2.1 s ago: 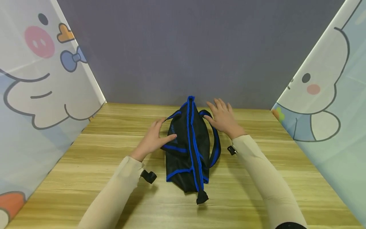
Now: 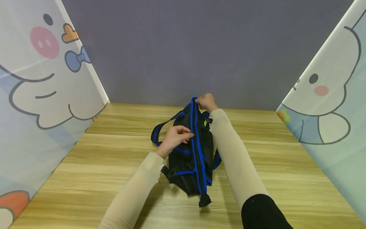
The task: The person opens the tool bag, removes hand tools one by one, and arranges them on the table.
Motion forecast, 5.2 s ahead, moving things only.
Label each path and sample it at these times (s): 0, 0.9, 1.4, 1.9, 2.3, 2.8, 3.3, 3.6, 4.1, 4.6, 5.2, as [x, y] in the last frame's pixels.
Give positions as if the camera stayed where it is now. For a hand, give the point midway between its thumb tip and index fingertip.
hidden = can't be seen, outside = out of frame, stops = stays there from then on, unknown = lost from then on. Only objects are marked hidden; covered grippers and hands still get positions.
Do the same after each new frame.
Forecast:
right hand: [195, 101] [197, 101] [195, 105] [195, 109] [194, 112] [193, 116] [193, 121] [194, 122] [194, 126] [195, 130] [195, 134]

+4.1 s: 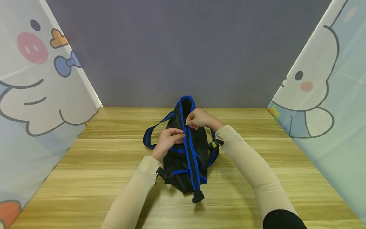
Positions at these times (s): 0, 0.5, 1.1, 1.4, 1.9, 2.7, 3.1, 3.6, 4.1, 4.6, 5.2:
right hand: [187, 125] [188, 129] [189, 134] [189, 136] [189, 142] [193, 154] [194, 163] [196, 169] [199, 176] [202, 184] [203, 190]

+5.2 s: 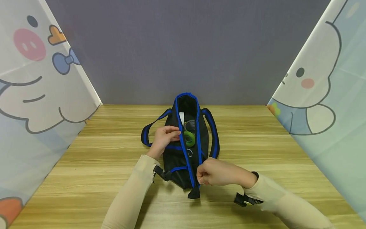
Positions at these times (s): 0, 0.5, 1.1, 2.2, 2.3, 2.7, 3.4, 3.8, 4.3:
left hand: [179, 132] [180, 132] [180, 132] [178, 143] [175, 143] [165, 144] [158, 148] [156, 150] [156, 152]
right hand: [203, 187] [200, 183] [199, 136] [204, 136] [207, 136] [214, 138] [220, 143] [221, 148] [220, 150]

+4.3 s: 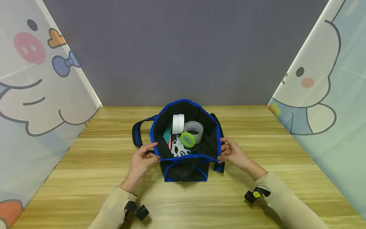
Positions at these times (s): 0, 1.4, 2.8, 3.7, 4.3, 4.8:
small green tape roll: [188, 140] [188, 140] [188, 139] [189, 133] [195, 122] [205, 112]
right hand: [220, 151] [208, 114] [187, 136] [190, 129] [201, 117] [213, 108]

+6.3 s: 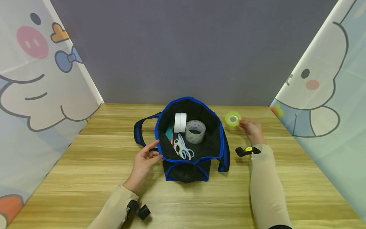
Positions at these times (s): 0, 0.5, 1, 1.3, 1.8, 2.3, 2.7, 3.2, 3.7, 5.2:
small green tape roll: [233, 119] [230, 124] [229, 127] stops
right hand: [242, 121] [238, 126] [238, 128] [238, 128] [239, 126] [239, 113] [230, 103] [216, 100] [200, 112] [189, 133]

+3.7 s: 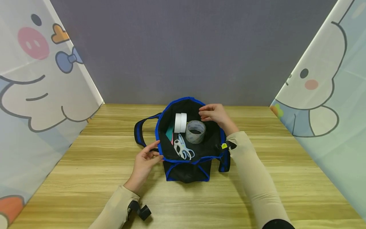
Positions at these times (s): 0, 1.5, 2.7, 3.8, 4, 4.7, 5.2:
wide clear packing tape roll: [196, 132] [196, 132] [196, 123] [210, 101] [217, 98] [234, 100] [243, 109]
right hand: [200, 112] [189, 133] [199, 116] [221, 96] [227, 94] [246, 97] [254, 107]

